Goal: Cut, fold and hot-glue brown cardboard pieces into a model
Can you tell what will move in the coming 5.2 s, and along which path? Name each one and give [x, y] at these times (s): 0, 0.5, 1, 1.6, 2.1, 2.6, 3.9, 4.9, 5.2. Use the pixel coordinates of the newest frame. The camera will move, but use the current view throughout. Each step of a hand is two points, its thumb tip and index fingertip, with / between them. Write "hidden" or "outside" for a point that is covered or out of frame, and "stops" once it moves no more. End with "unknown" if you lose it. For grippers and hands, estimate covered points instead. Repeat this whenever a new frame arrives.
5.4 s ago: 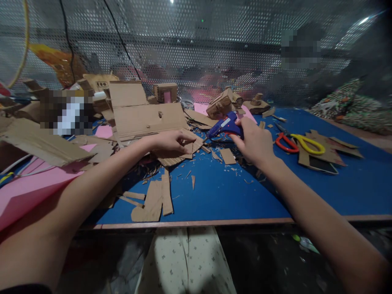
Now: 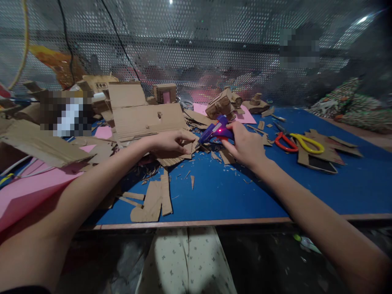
blue hot glue gun: [217, 130] [215, 131] [215, 131] [216, 131] [221, 128] [230, 130] hidden [245, 143] [245, 143]
curved cardboard model with corrugated rim: [182, 150] [182, 150] [182, 150] [182, 150] [182, 150] [184, 148] [179, 153] [176, 163] [178, 165]
right hand: [224, 139]/[227, 129] [223, 140]/[225, 130] [223, 140]/[225, 131] [224, 138]/[226, 130] [227, 136]/[231, 123] [229, 137]/[240, 129] [190, 132]/[185, 124] [194, 154]/[196, 158] [195, 154]/[197, 157]

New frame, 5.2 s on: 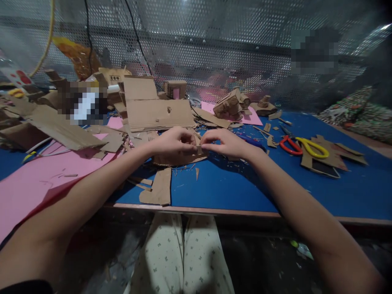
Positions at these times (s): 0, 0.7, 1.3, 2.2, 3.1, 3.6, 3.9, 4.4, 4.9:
left hand: [198, 150]/[193, 152] [199, 154]/[190, 154] [198, 155]/[187, 156] [194, 159]/[187, 156] [193, 160]/[187, 156] [193, 161]/[185, 157] [190, 163]/[185, 160] [190, 160]/[190, 159] [191, 159]/[190, 158]
right hand: [201, 147]/[202, 151] [204, 151]/[204, 154] [204, 152]/[205, 154] stops

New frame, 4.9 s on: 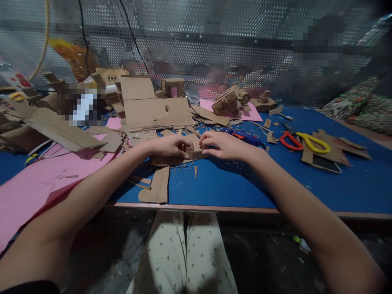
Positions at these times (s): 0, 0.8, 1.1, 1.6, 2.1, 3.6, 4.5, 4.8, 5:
blue hot glue gun: [247, 137] [247, 137] [247, 137] [241, 128] [227, 123] [219, 126] [222, 123] [219, 126] [212, 136]
left hand: [189, 158]/[189, 157] [190, 159]/[183, 158] [190, 159]/[180, 157] [188, 159]/[181, 159] [186, 156]/[181, 155] [190, 152]/[189, 150] [191, 145]/[186, 147] [190, 141]/[184, 143] [191, 144]/[183, 147]
right hand: [203, 153]/[204, 154] [235, 126]/[239, 128] [237, 134]/[253, 143] [241, 132]/[252, 134] [229, 137]/[237, 120] [222, 139]/[229, 124] [224, 137]/[233, 121] [222, 141]/[230, 125] [218, 147]/[222, 131]

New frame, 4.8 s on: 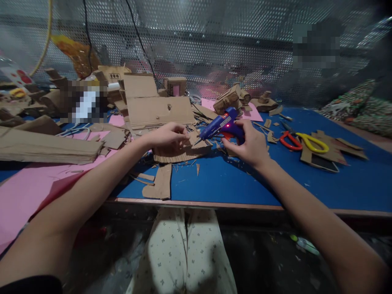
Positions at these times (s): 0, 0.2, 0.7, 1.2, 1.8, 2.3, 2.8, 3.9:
blue hot glue gun: [222, 124] [215, 133] [212, 136] [211, 137] [210, 138] [209, 140] [212, 138] [209, 139]
left hand: [192, 139]/[186, 141] [194, 142]/[186, 145] [195, 145]/[188, 149] stops
right hand: [224, 139]/[231, 124] [220, 145]/[224, 129] [219, 146]/[221, 132] [221, 146]/[220, 133] [221, 144]/[220, 136] [219, 145]/[220, 139] [224, 143]/[224, 137] [220, 143]/[221, 137]

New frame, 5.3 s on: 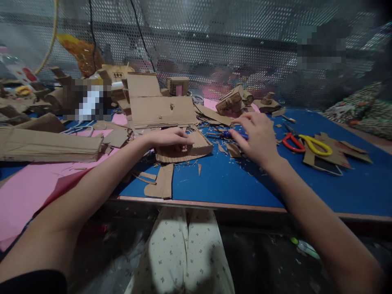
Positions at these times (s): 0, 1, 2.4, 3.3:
blue hot glue gun: [234, 135] [249, 140] stops
left hand: [196, 146]/[189, 151] [195, 145]/[188, 151] [189, 156]/[187, 155] [187, 157]/[188, 157]
right hand: [230, 132]/[230, 123] [199, 151]/[199, 153] stops

